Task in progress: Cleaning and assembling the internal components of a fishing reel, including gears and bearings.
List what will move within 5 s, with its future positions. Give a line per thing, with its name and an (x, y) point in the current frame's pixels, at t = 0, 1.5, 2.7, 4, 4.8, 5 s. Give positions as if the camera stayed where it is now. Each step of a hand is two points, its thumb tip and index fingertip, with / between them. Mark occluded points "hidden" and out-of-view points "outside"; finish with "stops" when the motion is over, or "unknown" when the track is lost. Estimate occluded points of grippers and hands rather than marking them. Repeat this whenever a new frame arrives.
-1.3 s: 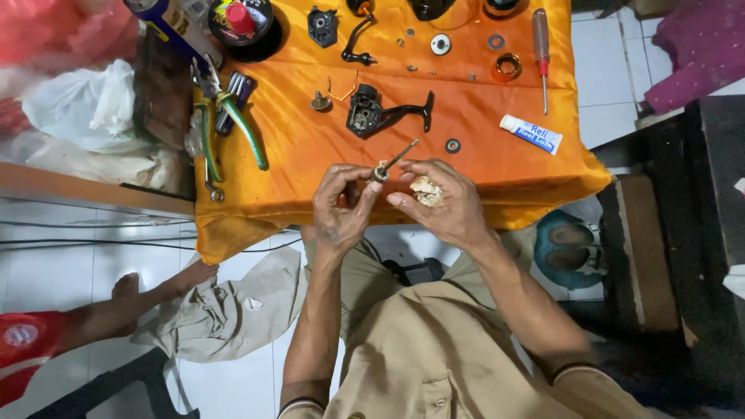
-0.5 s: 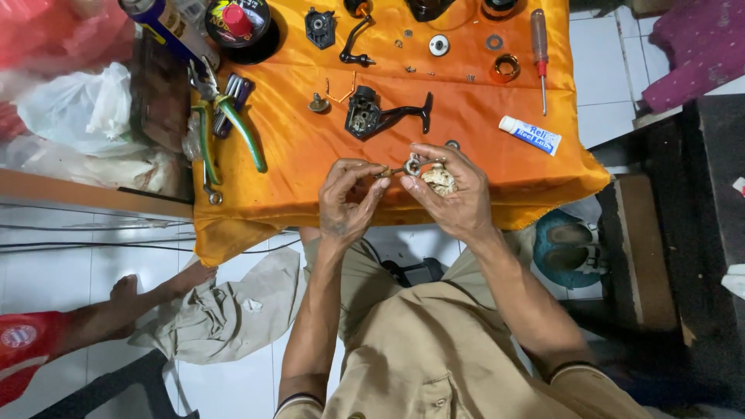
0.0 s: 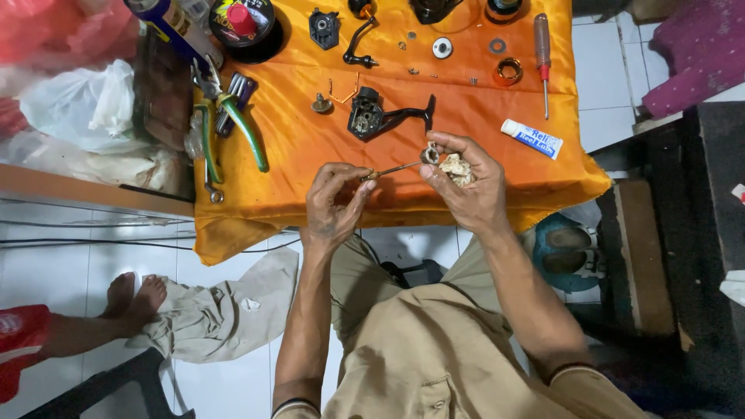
thin metal reel shaft: (396, 169) (347, 157) stops
small silver roller bearing: (431, 155) (418, 194) hidden (432, 173) stops
small frayed cream rag: (456, 170) (445, 200) (437, 176) (450, 178) (453, 180) (449, 186)
left hand: (372, 180)/(371, 170) (411, 201)/(410, 185) (421, 179)/(420, 172) (428, 177)/(426, 166) stops
right hand: (421, 167)/(430, 135) (414, 208)/(409, 183) (422, 178)/(432, 149) (449, 166)/(451, 152) (457, 161)/(458, 151) (445, 171)/(453, 158)

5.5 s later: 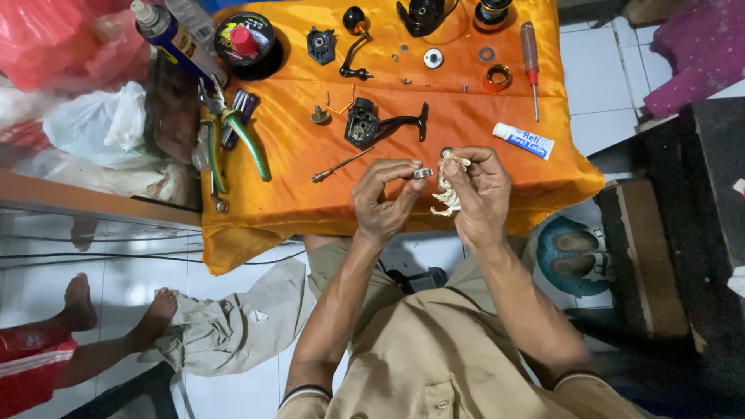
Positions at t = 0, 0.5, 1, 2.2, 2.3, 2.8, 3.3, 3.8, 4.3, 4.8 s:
small silver roller bearing: (423, 173) (425, 162) (426, 161) (419, 164) (419, 165) (417, 162) (421, 166) (431, 177) (438, 183) (433, 186)
small frayed cream rag: (448, 185) (445, 182) (449, 180) (452, 174) (452, 174) (453, 177) (450, 189) (450, 201) stops
left hand: (421, 177)/(415, 170) (425, 168)/(420, 160) (419, 167)/(419, 165) (426, 173)/(417, 162) (425, 173)/(416, 163) (415, 167)/(411, 160) (424, 176)/(412, 165) (435, 187)/(417, 151) (442, 197)/(429, 163) (434, 199)/(415, 154)
right hand: (448, 163)/(455, 153) (440, 161)/(450, 149) (446, 157)/(445, 142) (418, 168)/(423, 153) (417, 170)/(423, 155) (449, 160)/(455, 143) (444, 178)/(451, 168) (443, 183)/(443, 167) (443, 186)/(447, 173) (443, 191)/(446, 175)

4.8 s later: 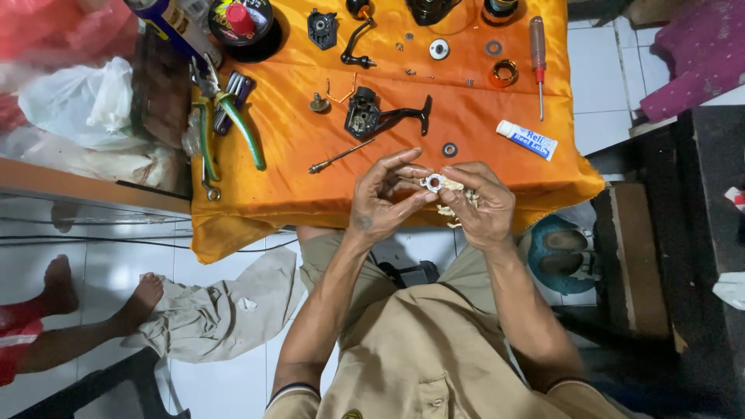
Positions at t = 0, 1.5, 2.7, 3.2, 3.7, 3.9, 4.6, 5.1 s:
small silver roller bearing: (434, 183) (427, 182) (428, 181) (403, 152) (413, 155) (417, 155) (424, 158) (435, 153)
small frayed cream rag: (455, 196) (447, 194) (449, 199) (444, 195) (449, 181) (448, 188) (455, 183) (459, 179)
left hand: (434, 196)/(417, 149) (421, 197)/(398, 146) (426, 192)/(426, 172) (393, 156)/(409, 155) (404, 163)/(409, 153) (411, 164)/(411, 150) (418, 162)/(417, 150) (433, 164)/(427, 151)
right hand: (444, 188)/(448, 171) (436, 192)/(439, 164) (441, 191)/(446, 170) (438, 181)/(442, 166) (424, 168)/(425, 159) (426, 170)/(420, 162) (431, 170)/(429, 167) (440, 160)/(442, 152)

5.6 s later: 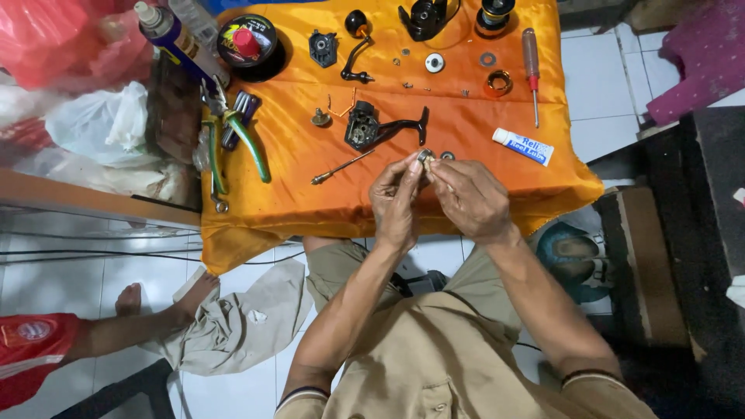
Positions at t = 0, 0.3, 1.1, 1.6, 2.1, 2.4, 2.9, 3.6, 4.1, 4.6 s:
small frayed cream rag: (430, 166) (438, 171) (458, 184) (458, 185) (456, 182) (455, 181) (453, 178) (455, 186) (458, 176) (454, 191)
left hand: (416, 163)/(418, 152) (424, 166)/(423, 155) (426, 167)/(423, 155) (432, 172)/(429, 161) (419, 166)/(416, 154) (418, 165)/(416, 154) (425, 167)/(421, 154) (426, 168)/(422, 155) (425, 167)/(422, 152) (407, 161)/(409, 148)
right hand: (430, 172)/(428, 164) (440, 166)/(433, 158) (437, 167)/(436, 160) (438, 168)/(437, 169) (428, 174)/(426, 166) (432, 162)/(424, 159) (431, 164)/(432, 163) (434, 171)/(435, 162) (437, 167)/(438, 165) (444, 169)/(441, 161)

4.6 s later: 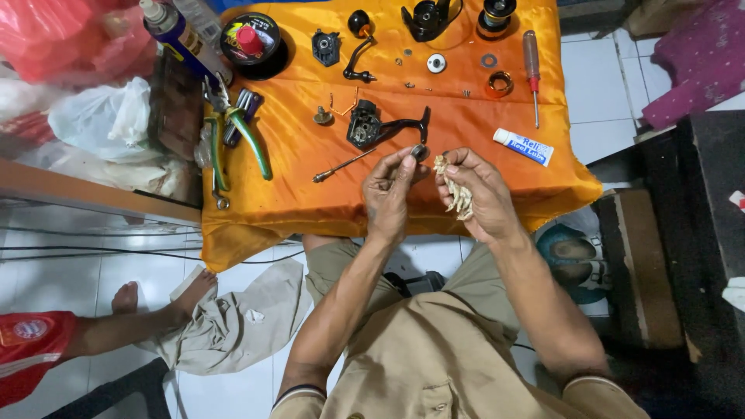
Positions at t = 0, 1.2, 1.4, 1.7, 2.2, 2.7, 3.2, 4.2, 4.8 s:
small silver roller bearing: (419, 152) (411, 154) (414, 157) (415, 151) (413, 149) (414, 149) (415, 150) (423, 155) (429, 164)
small frayed cream rag: (455, 190) (480, 200) (476, 200) (462, 189) (454, 173) (449, 184) (439, 168) (446, 168) (444, 183)
left hand: (410, 160)/(412, 147) (400, 161)/(407, 151) (401, 161)/(410, 151) (403, 155)/(412, 152) (403, 154)/(409, 150) (407, 155)/(410, 149) (406, 156)/(409, 149) (423, 164)/(418, 152) (429, 171)/(425, 160)
right hand: (446, 168)/(443, 160) (501, 162)/(477, 185) (483, 163)/(462, 174) (460, 165)/(442, 157) (448, 161)/(441, 152) (432, 175)/(419, 155) (432, 164)/(431, 150) (428, 160)/(432, 156) (431, 165)/(438, 148)

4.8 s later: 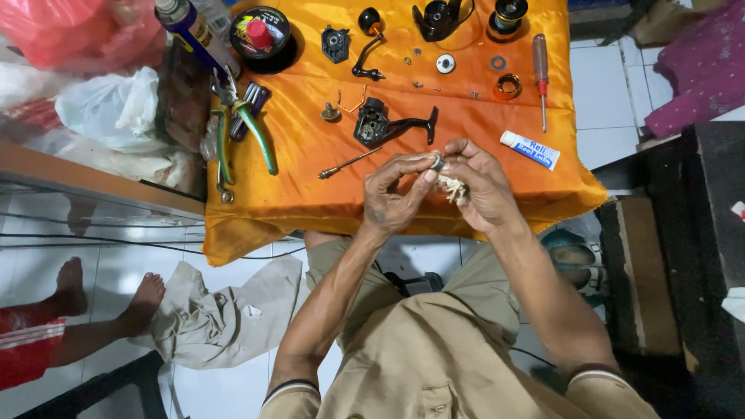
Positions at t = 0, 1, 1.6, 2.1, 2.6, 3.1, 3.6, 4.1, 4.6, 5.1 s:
small silver roller bearing: (438, 164) (409, 146) (414, 147) (404, 142) (406, 150) (414, 155) (421, 147) (439, 163) (434, 167) (432, 169)
small frayed cream rag: (451, 184) (445, 179) (409, 179) (398, 181) (397, 191) (380, 183) (386, 176) (401, 185) (397, 186) (395, 188)
left hand: (437, 171)/(434, 160) (399, 150)/(408, 148) (404, 152)/(412, 149) (393, 147)/(401, 146) (396, 154)/(402, 147) (410, 159)/(410, 147) (415, 156)/(414, 144) (444, 174)/(414, 138) (436, 176)/(404, 135) (433, 180)/(400, 139)
right hand: (439, 165)/(446, 148) (445, 169)/(455, 155) (419, 192)/(406, 181) (406, 199)/(407, 190) (415, 184)/(416, 168) (418, 181)/(416, 161) (424, 188)/(424, 162) (443, 192)/(448, 158) (440, 196)/(439, 164) (438, 198)/(438, 167)

